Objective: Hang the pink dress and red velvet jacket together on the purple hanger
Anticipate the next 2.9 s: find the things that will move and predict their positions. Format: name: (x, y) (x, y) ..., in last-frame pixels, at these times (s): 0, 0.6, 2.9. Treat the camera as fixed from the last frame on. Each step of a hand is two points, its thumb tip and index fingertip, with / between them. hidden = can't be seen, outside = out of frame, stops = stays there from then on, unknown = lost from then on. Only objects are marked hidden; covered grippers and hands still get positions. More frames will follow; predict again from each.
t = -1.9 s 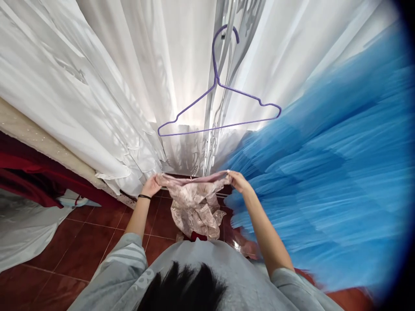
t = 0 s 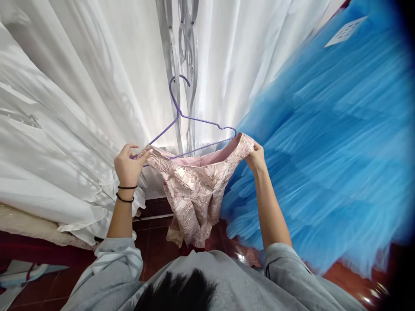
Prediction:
pink brocade dress: (196, 190) (190, 193) (185, 198)
left hand: (149, 151)/(140, 149) (139, 145)/(137, 145) (150, 226)/(150, 219)
right hand: (239, 145)/(241, 137) (215, 131)/(221, 130) (219, 199)/(216, 194)

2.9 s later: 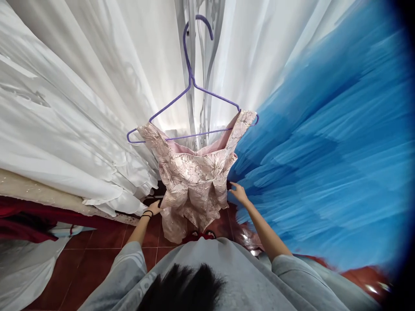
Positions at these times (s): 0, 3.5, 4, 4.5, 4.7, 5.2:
red velvet jacket: (200, 235) hidden (162, 236) (164, 216) (170, 208) (204, 194)
right hand: (232, 187)/(229, 182) (209, 192)/(202, 181) (191, 214)/(182, 214) (218, 191)/(204, 187) (232, 194)/(222, 195) (253, 161)/(247, 163)

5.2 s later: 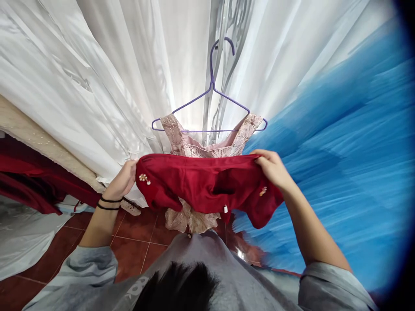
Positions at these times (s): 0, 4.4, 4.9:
red velvet jacket: (207, 183) (200, 114) (190, 138)
left hand: (144, 158)/(152, 162) (160, 70)/(156, 80) (185, 137)/(182, 142)
right hand: (256, 160)/(251, 161) (256, 109)/(248, 111) (244, 130)/(239, 132)

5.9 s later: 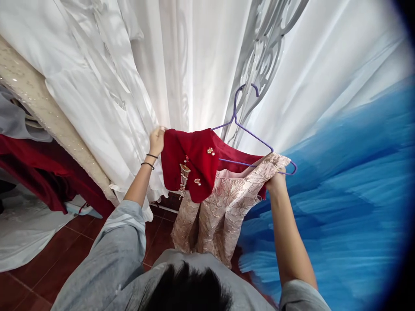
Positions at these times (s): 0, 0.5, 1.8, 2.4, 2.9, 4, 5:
red velvet jacket: (198, 160) (206, 163) (223, 166) (226, 171) (222, 167) (225, 178) (222, 169)
left hand: (171, 129)/(172, 134) (198, 137)/(195, 138) (194, 144)/(191, 146) (192, 144)/(191, 141) (209, 157)/(210, 158) (225, 146)/(223, 149) (203, 154)/(200, 155)
right hand: (269, 156)/(267, 161) (261, 180)/(261, 177) (274, 168)/(269, 164) (217, 183)/(223, 180) (231, 174)/(222, 171) (194, 169)/(191, 170) (281, 192)/(275, 193)

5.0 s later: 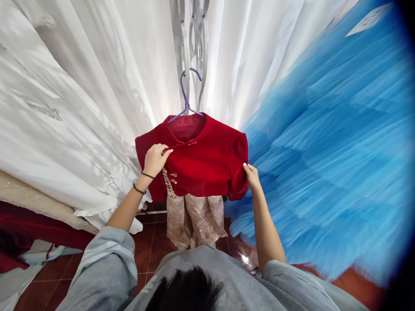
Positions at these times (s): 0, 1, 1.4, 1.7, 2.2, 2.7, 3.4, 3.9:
pink brocade dress: (196, 218) (196, 218) (196, 218) (196, 218) (196, 218) (196, 218) (192, 199) (180, 231)
red velvet jacket: (193, 159) (191, 157) (193, 158) (192, 157) (190, 143) (192, 146) (201, 167) (199, 229)
right hand: (244, 164)/(241, 166) (222, 187)/(224, 192) (227, 192)/(226, 192) (210, 169)/(243, 162) (260, 139)/(255, 129) (239, 137)/(231, 134) (243, 167)/(237, 168) (208, 217)/(209, 224)

